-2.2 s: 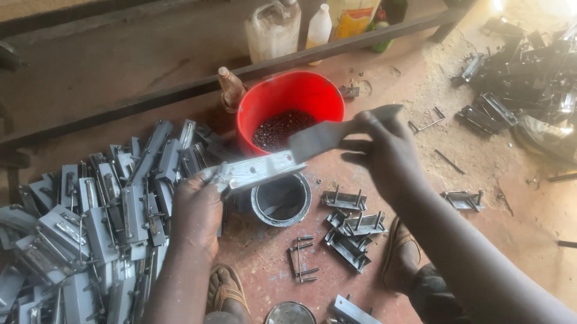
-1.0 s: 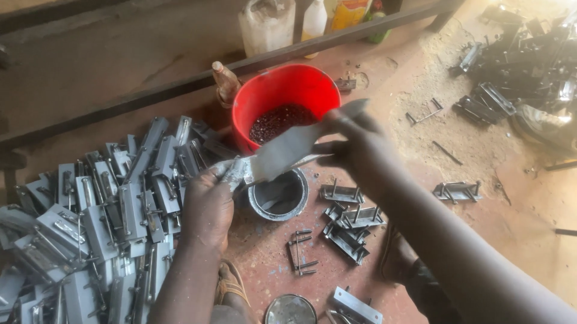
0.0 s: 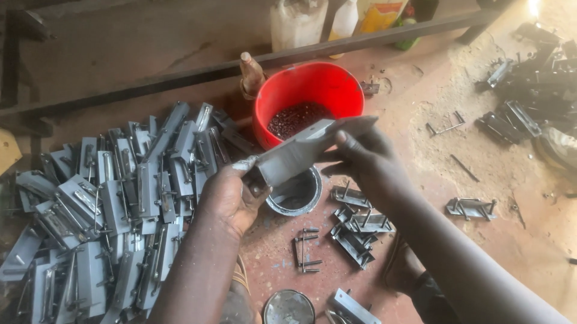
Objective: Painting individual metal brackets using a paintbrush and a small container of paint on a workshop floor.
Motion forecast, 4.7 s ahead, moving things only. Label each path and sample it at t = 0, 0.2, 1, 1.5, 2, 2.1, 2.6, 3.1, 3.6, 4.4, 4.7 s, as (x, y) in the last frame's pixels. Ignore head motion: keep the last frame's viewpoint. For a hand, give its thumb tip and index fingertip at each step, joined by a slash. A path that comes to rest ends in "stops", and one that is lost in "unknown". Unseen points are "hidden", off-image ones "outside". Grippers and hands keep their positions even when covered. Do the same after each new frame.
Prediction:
grey paint-covered paintbrush: (317, 142) (331, 135) (323, 140) (334, 142) (386, 106) (392, 104) (375, 113) (359, 125) (398, 118) (390, 117) (366, 131)
grey angle bracket with holes: (284, 160) (287, 157) (287, 157) (277, 144) (280, 148) (280, 147) (273, 149) (292, 160) (297, 154) (268, 160) (285, 168)
left hand: (252, 160)/(253, 158) (252, 162)/(254, 159) (252, 160)/(251, 158) (243, 158)/(240, 158) (238, 156)/(237, 155) (239, 155)/(239, 154) (233, 158)/(235, 159) (263, 159)/(267, 157) (264, 156)/(268, 151) (255, 165)/(254, 163) (243, 179)/(245, 166)
right hand: (338, 134)/(331, 129) (355, 127)/(348, 121) (345, 130)/(341, 125) (331, 152)/(324, 145) (410, 100)/(405, 97) (418, 98)/(413, 95) (402, 103)/(395, 100) (379, 109)/(374, 109) (411, 100)/(410, 101) (407, 98)/(399, 103) (385, 112)/(377, 119)

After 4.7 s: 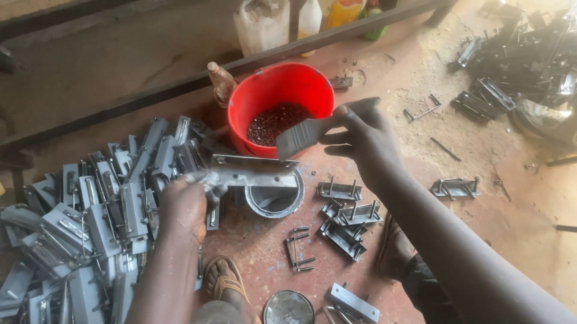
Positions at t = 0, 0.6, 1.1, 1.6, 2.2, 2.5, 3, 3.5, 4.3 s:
grey paint-covered paintbrush: (323, 127) (301, 150) (344, 123) (343, 116) (317, 126) (278, 163) (302, 132) (331, 116) (314, 118)
grey angle bracket with holes: (253, 172) (263, 165) (262, 158) (261, 152) (254, 151) (267, 174) (272, 158) (265, 152) (265, 148)
left hand: (212, 188)/(214, 175) (254, 184)/(262, 184) (231, 177)/(238, 180) (231, 168)/(231, 173) (225, 176)/(231, 176) (247, 187)/(258, 187) (247, 185)/(258, 186) (245, 178)/(254, 180) (239, 170)/(236, 183)
right hand: (336, 107)/(334, 113) (314, 127)/(311, 132) (349, 106)/(346, 112) (359, 100)/(356, 102) (329, 124)/(322, 120) (276, 170)/(270, 163) (312, 125)/(308, 118) (337, 117)/(331, 113) (330, 106)/(329, 102)

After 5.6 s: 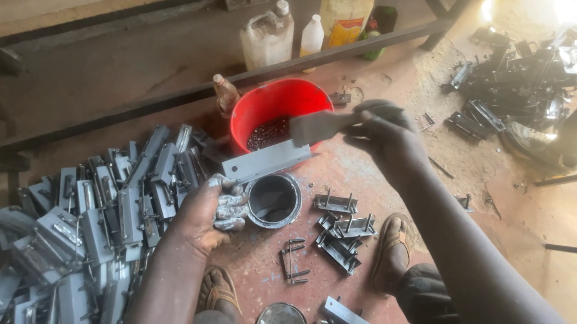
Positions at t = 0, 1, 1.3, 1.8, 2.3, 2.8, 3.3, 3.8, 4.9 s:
grey paint-covered paintbrush: (338, 123) (295, 143) (347, 131) (283, 182) (283, 195) (297, 173) (287, 187) (306, 154) (285, 163)
grey angle bracket with holes: (266, 161) (287, 172) (266, 159) (273, 160) (271, 171) (279, 203) (287, 202) (276, 183) (266, 152)
left hand: (239, 181)/(233, 192) (259, 176)/(263, 193) (236, 173)/(244, 189) (261, 178)/(269, 187) (261, 181)/(269, 191) (259, 178)/(257, 180) (265, 200)/(276, 199) (244, 192)/(250, 181) (233, 173)/(222, 181)
right hand: (362, 114)/(356, 109) (321, 131)/(313, 123) (360, 120)/(360, 117) (273, 186)/(268, 176) (281, 192)/(278, 190) (287, 192)/(283, 189) (288, 193)/(287, 192) (314, 132)/(309, 152) (299, 155)/(291, 150)

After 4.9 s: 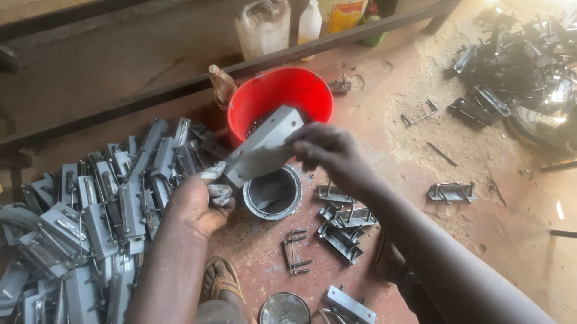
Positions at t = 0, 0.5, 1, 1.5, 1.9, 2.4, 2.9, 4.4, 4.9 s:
grey paint-covered paintbrush: (281, 155) (269, 168) (302, 190) hidden hidden hidden (364, 190) (337, 162) (339, 159)
grey angle bracket with holes: (262, 144) (247, 131) (236, 135) (239, 134) (248, 144) (253, 152) (261, 167) (276, 174) (279, 175)
U-shaped rod with two bolts: (296, 248) (296, 248) (296, 248) (296, 246) (295, 239) (297, 228) (327, 158) (296, 174) (299, 167)
left hand: (229, 167)/(218, 175) (215, 155)/(209, 162) (200, 157)/(199, 152) (208, 160)/(214, 149) (220, 155)/(228, 155) (224, 157)/(232, 153) (232, 169)/(236, 159) (238, 167)/(242, 160) (242, 171)/(242, 165)
right hand: (295, 147)/(288, 141) (270, 191)/(259, 183) (292, 199)/(300, 206) (283, 276)/(284, 276) (287, 255)/(291, 261) (305, 232)/(309, 231) (340, 148)/(337, 160) (304, 151)/(304, 161) (312, 153)/(308, 159)

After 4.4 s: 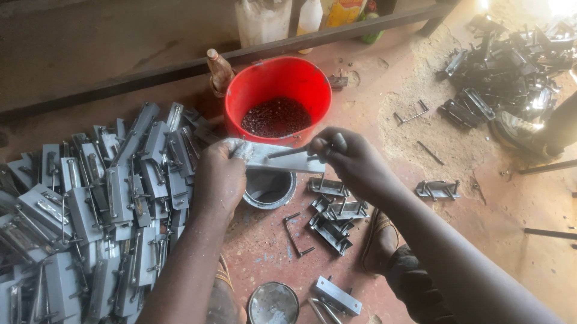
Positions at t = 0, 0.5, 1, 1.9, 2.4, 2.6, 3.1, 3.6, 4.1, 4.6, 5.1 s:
grey paint-covered paintbrush: (343, 148) (344, 146) (352, 177) (338, 151) (337, 152) (335, 156) (320, 161) (325, 188) (330, 213) (316, 224) (338, 174)
grey angle bracket with holes: (281, 158) (284, 160) (282, 161) (276, 160) (278, 160) (277, 159) (285, 160) (304, 201) (299, 155) (290, 157) (255, 209)
U-shaped rod with two bolts: (305, 157) (308, 150) (309, 152) (300, 156) (299, 156) (298, 158) (299, 166) (310, 198) (302, 163) (286, 179) (269, 195)
left hand: (244, 149)/(247, 143) (248, 154)/(246, 148) (246, 154)/(244, 147) (247, 153)/(241, 144) (246, 152)/(240, 144) (243, 152)/(238, 143) (266, 153)/(262, 147) (281, 172)/(291, 172) (284, 195)/(282, 204) (296, 165)/(288, 183) (254, 212)/(230, 217)
right hand: (311, 136)/(309, 147) (318, 139)/(312, 146) (320, 137)/(315, 152) (312, 143)/(312, 154) (310, 146)/(311, 152) (308, 147)/(308, 153) (299, 163)/(305, 153) (313, 183)/(307, 176) (301, 166)/(301, 173) (288, 183)/(287, 187) (334, 145)/(334, 168)

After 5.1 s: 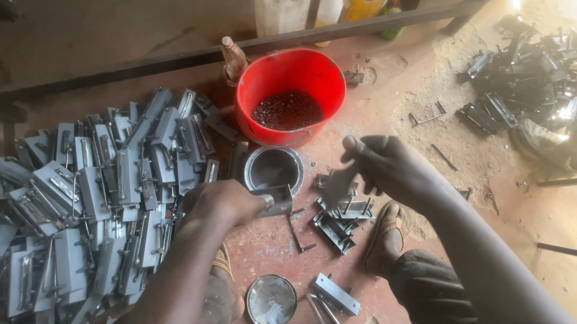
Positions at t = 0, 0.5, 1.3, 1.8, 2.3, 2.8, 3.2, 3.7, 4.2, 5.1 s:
grey paint-covered paintbrush: (347, 173) (318, 169) (362, 118) (335, 137) (338, 145) (328, 139) (329, 147) hidden hidden (390, 193)
grey angle bracket with holes: (260, 202) (261, 203) (258, 159) (238, 98) (236, 100) (235, 96) (240, 102) (251, 137) (266, 146) (270, 139)
U-shaped rod with two bolts: (275, 189) (270, 180) (262, 165) (252, 97) (248, 92) (248, 87) (251, 93) (260, 121) (277, 130) (273, 124)
U-shaped rod with two bolts: (298, 231) (298, 231) (298, 231) (298, 231) (298, 231) (298, 231) (298, 231) (298, 231) (297, 223) (395, 122)
left hand: (259, 205)/(234, 208) (256, 202)/(228, 202) (262, 178)/(231, 168) (268, 147)/(211, 87) (263, 142)/(210, 85) (270, 135)/(205, 78) (258, 142)/(206, 86) (240, 123)/(253, 155) (246, 129)/(275, 167) (249, 110)/(286, 141)
right hand: (345, 142)/(344, 166) (317, 166)/(314, 164) (372, 104)/(368, 111) (352, 122)/(355, 132) (353, 131)/(361, 143) (344, 127)/(354, 151) (344, 139)/(352, 148) (311, 225)/(313, 223) (296, 235)/(302, 235) (394, 140)/(384, 137)

